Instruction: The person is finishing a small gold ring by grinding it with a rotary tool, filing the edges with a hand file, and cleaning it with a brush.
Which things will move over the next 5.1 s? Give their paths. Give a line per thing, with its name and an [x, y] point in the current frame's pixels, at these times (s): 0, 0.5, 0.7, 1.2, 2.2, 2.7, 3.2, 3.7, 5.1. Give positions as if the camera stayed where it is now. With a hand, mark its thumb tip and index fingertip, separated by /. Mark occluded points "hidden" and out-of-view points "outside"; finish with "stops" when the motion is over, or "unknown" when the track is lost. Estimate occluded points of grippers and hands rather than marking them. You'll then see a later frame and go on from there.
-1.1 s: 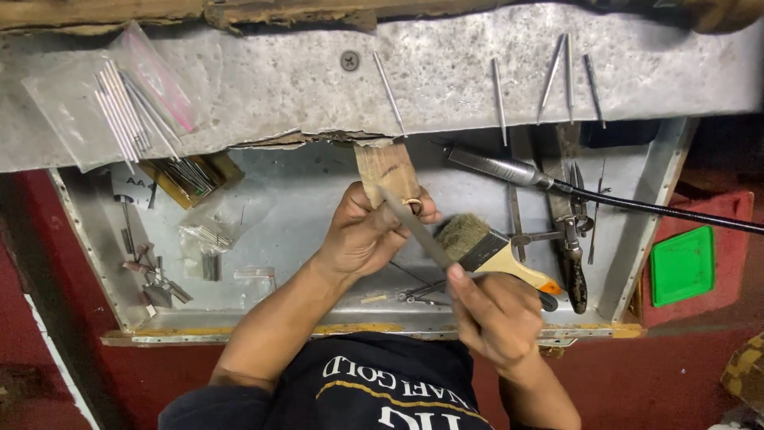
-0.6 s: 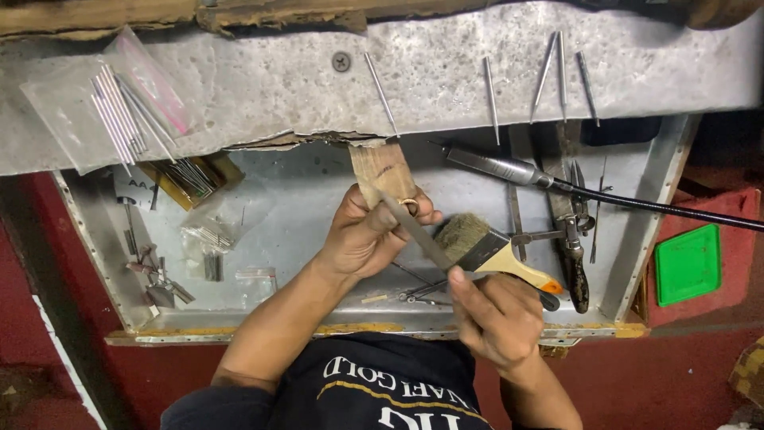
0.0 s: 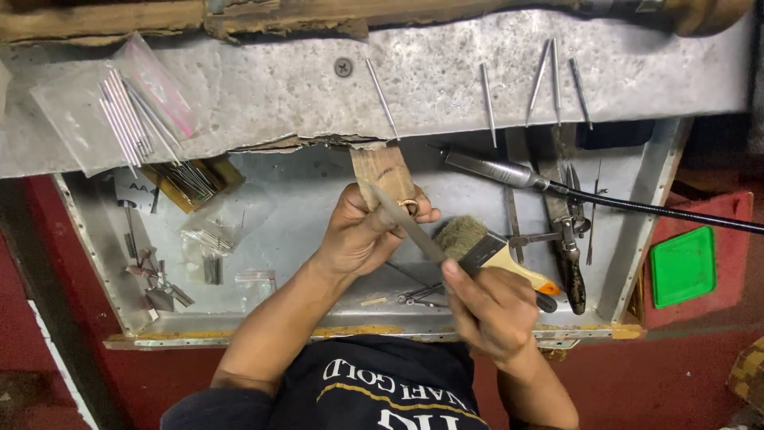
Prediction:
small gold ring: [408, 208] [426, 289] [435, 285] [427, 301] [404, 211] [406, 211] [404, 212] [394, 209] [400, 214]
flat metal hand file: [414, 232] [464, 218] [505, 244] [491, 250] [433, 232] [433, 240] [440, 242] [433, 231] [423, 225]
left hand: [399, 213]/[411, 206] [418, 294]/[419, 285] [416, 297]/[420, 272] [421, 308]/[423, 300] [395, 219]/[401, 212] [394, 217]/[408, 200] [391, 215]/[406, 206] [391, 216]/[405, 210] [391, 216]/[407, 197]
right hand: [456, 278]/[440, 262] [438, 283]/[439, 264] [445, 286]/[451, 275] [438, 297]/[444, 285] [457, 282]/[458, 277] [478, 282]/[472, 279] [482, 281]/[477, 281] [479, 266]/[471, 267] [464, 267]/[458, 262]

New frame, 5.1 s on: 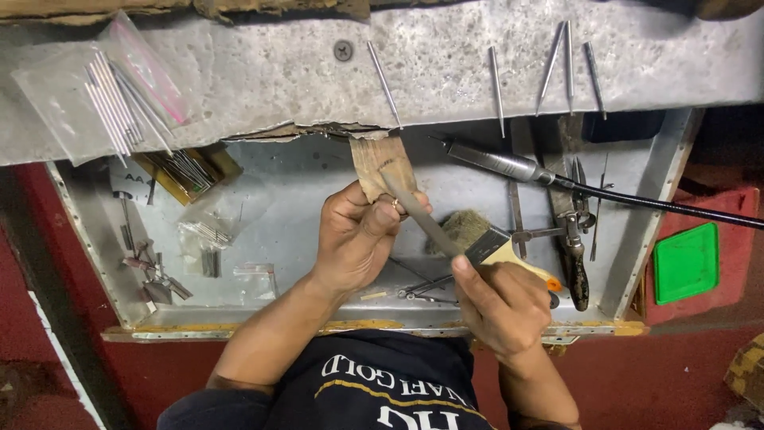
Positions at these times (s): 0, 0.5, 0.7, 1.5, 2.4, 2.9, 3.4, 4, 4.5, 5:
small gold ring: [400, 208] [399, 206] [401, 203] [400, 207] [403, 207] [395, 227] [424, 288] [402, 209] stops
flat metal hand file: [424, 220] [419, 215] [420, 206] [422, 219] [433, 233] [437, 209] [478, 243] [423, 237] [418, 214] [417, 215]
left hand: [391, 211]/[407, 190] [397, 205]/[402, 206] [395, 205]/[401, 205] [390, 215]/[399, 187] [397, 210]/[404, 212] [383, 226]/[392, 223] [420, 293]/[421, 280] [405, 219]/[403, 210] [393, 220]/[394, 210] [395, 218]/[399, 212]
right hand: [465, 262]/[460, 258] [462, 268]/[448, 263] [459, 264]/[447, 257] [458, 265]/[450, 260] [462, 281]/[449, 273] [466, 266]/[459, 255] [434, 285]/[440, 275] [445, 280]/[436, 273] [441, 266]/[443, 261] [449, 265]/[445, 257]

